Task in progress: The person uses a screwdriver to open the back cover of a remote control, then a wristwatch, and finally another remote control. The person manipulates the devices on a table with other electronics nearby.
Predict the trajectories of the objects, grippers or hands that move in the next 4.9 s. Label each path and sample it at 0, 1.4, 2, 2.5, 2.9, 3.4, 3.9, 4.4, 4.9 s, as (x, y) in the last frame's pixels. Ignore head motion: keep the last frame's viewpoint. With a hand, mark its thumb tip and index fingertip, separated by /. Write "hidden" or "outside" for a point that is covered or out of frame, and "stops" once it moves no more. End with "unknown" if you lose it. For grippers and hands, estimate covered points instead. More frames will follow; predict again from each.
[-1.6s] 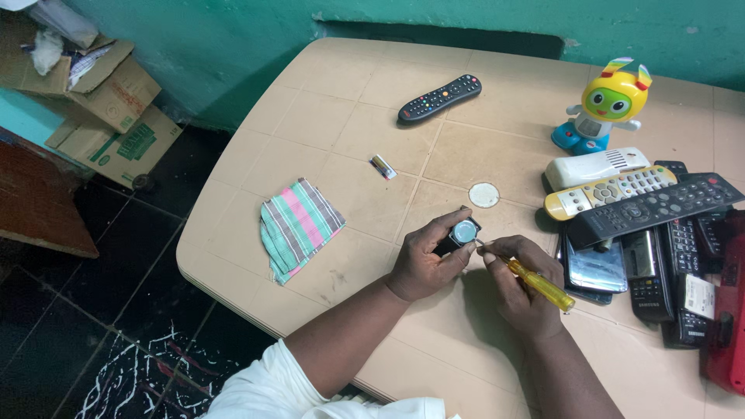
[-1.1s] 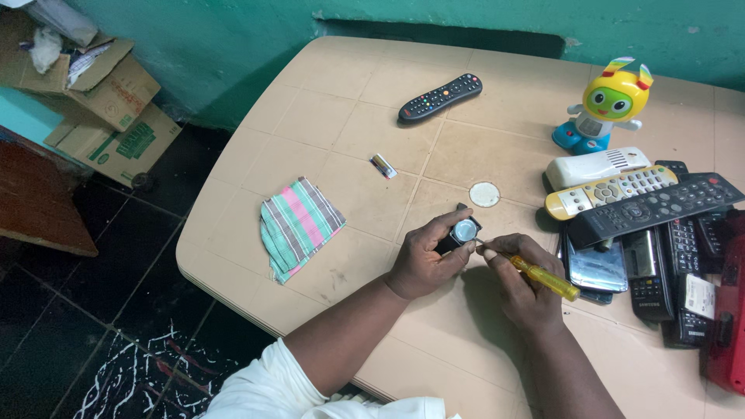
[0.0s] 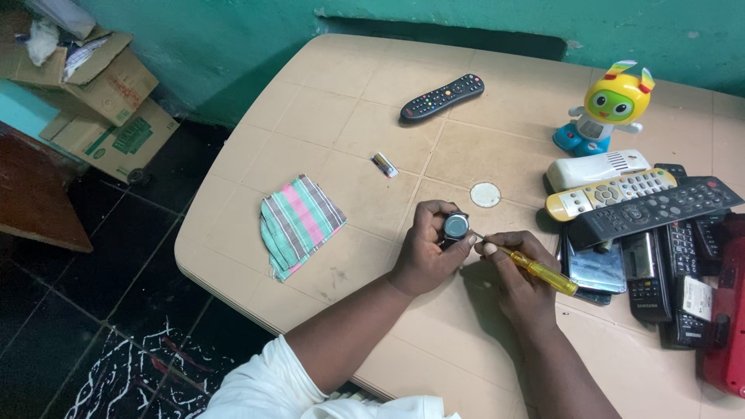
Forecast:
yellow-handled screwdriver: (534, 269) (529, 270) (526, 268) (527, 265) (529, 259) (527, 255) (528, 257) (530, 258) (538, 238)
left hand: (470, 239)/(452, 210) (450, 228)/(468, 192) (451, 226)/(470, 200) (454, 229)/(470, 201) (459, 226)/(470, 201) (456, 219)/(467, 201) (455, 219)/(466, 201) (457, 219)/(469, 202) (463, 226)/(474, 207)
right hand: (491, 248)/(489, 243) (488, 249)/(485, 243) (486, 247)/(481, 239) (487, 244)/(483, 237) (489, 241)/(486, 236) (487, 241)/(485, 231) (485, 243)/(482, 233) (486, 242)/(485, 234) (494, 232)/(485, 233)

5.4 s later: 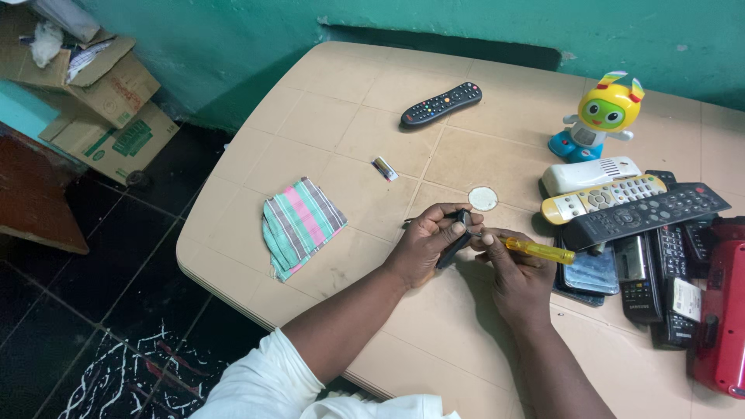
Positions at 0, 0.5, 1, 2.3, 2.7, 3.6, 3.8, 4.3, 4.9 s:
yellow-handled screwdriver: (531, 248) (536, 248) (543, 249) (530, 254) (537, 252) (529, 258) (517, 261) (507, 269) (490, 276)
left hand: (461, 226)/(468, 208) (469, 238)/(471, 218) (469, 231)/(470, 210) (465, 229)/(468, 212) (454, 217)/(469, 207) (449, 214)/(467, 209) (449, 212)/(467, 207) (458, 222)/(459, 208) (471, 233)/(463, 212)
right hand: (487, 237)/(483, 231) (495, 233)/(489, 229) (502, 233)/(496, 234) (495, 234)/(495, 231) (499, 236)/(495, 235) (486, 243)/(486, 235) (476, 246)/(476, 235) (476, 241)/(480, 232) (458, 256)/(465, 244)

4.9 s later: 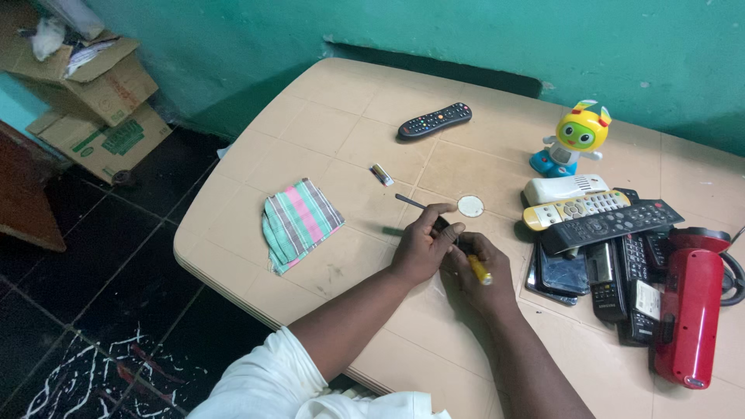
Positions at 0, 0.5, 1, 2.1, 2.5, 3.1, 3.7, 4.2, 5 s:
black-strap wristwatch: (442, 227) (539, 211) (592, 215) (577, 273) stops
yellow-handled screwdriver: (477, 268) (559, 262) (583, 256) (483, 255) (485, 249) (493, 248) (499, 250) (496, 248) (488, 249)
yellow and blue toy robot: (575, 140) (575, 140) (575, 140) (575, 140) (575, 140) (572, 139) (545, 150) (553, 153) (546, 152)
black remote with red back label: (434, 121) (434, 121) (434, 121) (434, 121) (434, 121) (434, 121) (434, 121) (434, 121) (437, 139)
left hand: (462, 230)/(455, 212) (462, 247)/(460, 207) (467, 247)/(465, 226) (461, 225)/(463, 204) (525, 165)/(536, 122) (557, 143)/(591, 109) (534, 163)/(567, 112) (544, 169)/(558, 101) (437, 152)/(422, 138)
right hand: (450, 249)/(456, 239) (538, 223)/(546, 217) (595, 230)/(620, 217) (475, 237)/(478, 226) (481, 231)/(482, 223) (489, 228)/(490, 225) (493, 229)/(494, 229) (489, 228)/(491, 225) (480, 228)/(484, 226)

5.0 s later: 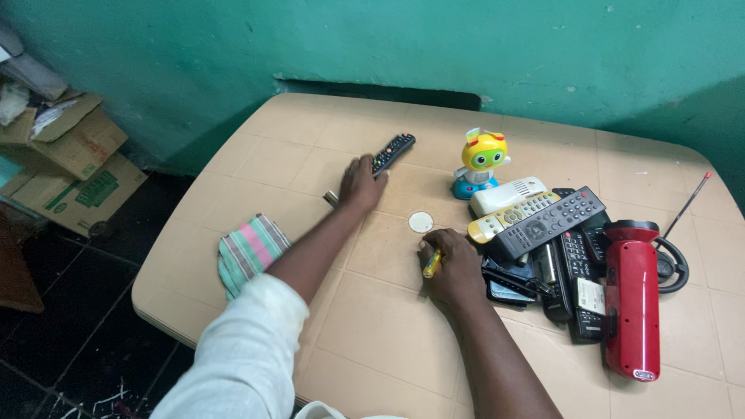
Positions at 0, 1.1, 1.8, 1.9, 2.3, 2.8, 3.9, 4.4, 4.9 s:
yellow-handled screwdriver: (432, 263) (461, 267) (459, 268) (460, 268) (472, 264) (471, 265) (434, 280) (415, 282) (397, 278)
black remote with red back label: (384, 158) (408, 200) (427, 212) (428, 212) (430, 216) (432, 221) (410, 208) (400, 207) (392, 204)
left hand: (386, 171)/(371, 159) (388, 210)/(402, 207) (404, 218)/(417, 219) (405, 218)/(419, 218) (408, 221)/(419, 219) (417, 225)/(426, 226) (395, 216)/(410, 215) (387, 212)/(406, 214) (378, 212)/(392, 210)
right hand: (421, 244)/(427, 241) (438, 242)/(439, 235) (434, 244)/(440, 240) (434, 244)/(440, 239) (446, 237)/(444, 240) (444, 239)/(445, 245) (406, 262)/(414, 254) (395, 271)/(406, 253) (381, 286)/(394, 245)

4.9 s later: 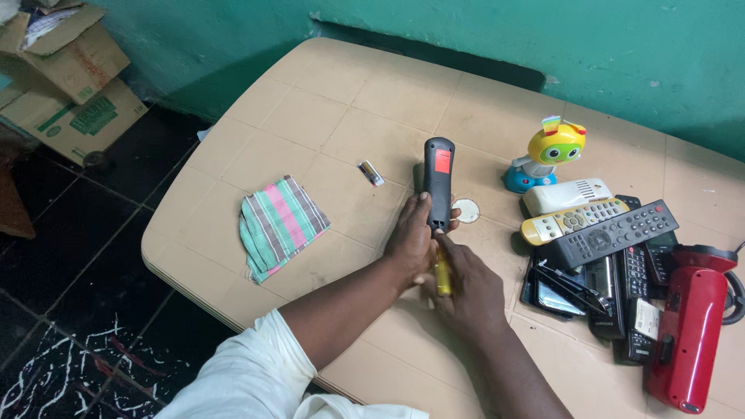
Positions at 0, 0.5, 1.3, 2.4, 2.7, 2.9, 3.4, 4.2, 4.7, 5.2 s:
yellow-handled screwdriver: (442, 270) (479, 283) (462, 285) (491, 281) (500, 271) (476, 284) (489, 284) (469, 295) (500, 280) (508, 273)
black remote with red back label: (438, 186) (442, 192) (429, 193) (436, 195) (438, 195) (433, 194) (438, 201) (431, 198) (443, 201) (450, 204)
left hand: (423, 194)/(437, 193) (433, 196)/(454, 196) (417, 185)/(448, 202) (427, 195)/(443, 200) (435, 193)/(444, 205) (430, 188)/(441, 204) (424, 192)/(452, 198) (415, 186)/(446, 194) (427, 190)/(459, 196) (434, 191)/(462, 203)
right hand: (424, 276)/(442, 234) (459, 263)/(453, 246) (437, 264)/(437, 248) (469, 256)/(459, 251) (474, 248)/(462, 249) (453, 259)/(452, 254) (463, 258)/(461, 258) (442, 265)/(440, 255) (475, 254)/(471, 250) (483, 245)/(477, 244)

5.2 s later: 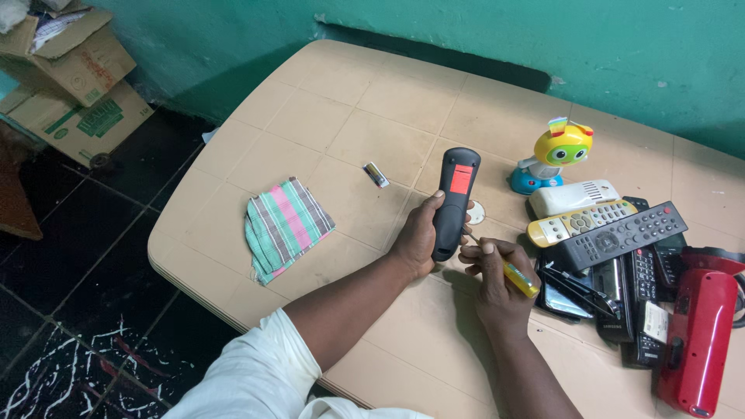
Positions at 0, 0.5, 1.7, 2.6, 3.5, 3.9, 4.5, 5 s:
yellow-handled screwdriver: (513, 275) (523, 269) (498, 255) (511, 246) (515, 246) (507, 248) (516, 247) (506, 247)
black remote with red back label: (454, 204) (467, 212) (456, 209) (468, 200) (473, 200) (468, 204) (479, 206) (465, 204)
left hand: (438, 191)/(467, 203) (453, 203)/(476, 216) (440, 197)/(461, 197) (479, 254)/(483, 223) (481, 245)/(484, 208) (472, 245)/(480, 203) (477, 243)/(484, 214) (472, 248)/(485, 210)
right hand: (488, 246)/(481, 245) (501, 242)/(491, 238) (493, 233)/(466, 227) (499, 226)/(483, 234) (497, 227)/(481, 222) (487, 229)/(476, 220) (500, 228)/(483, 227) (485, 229)/(475, 227)

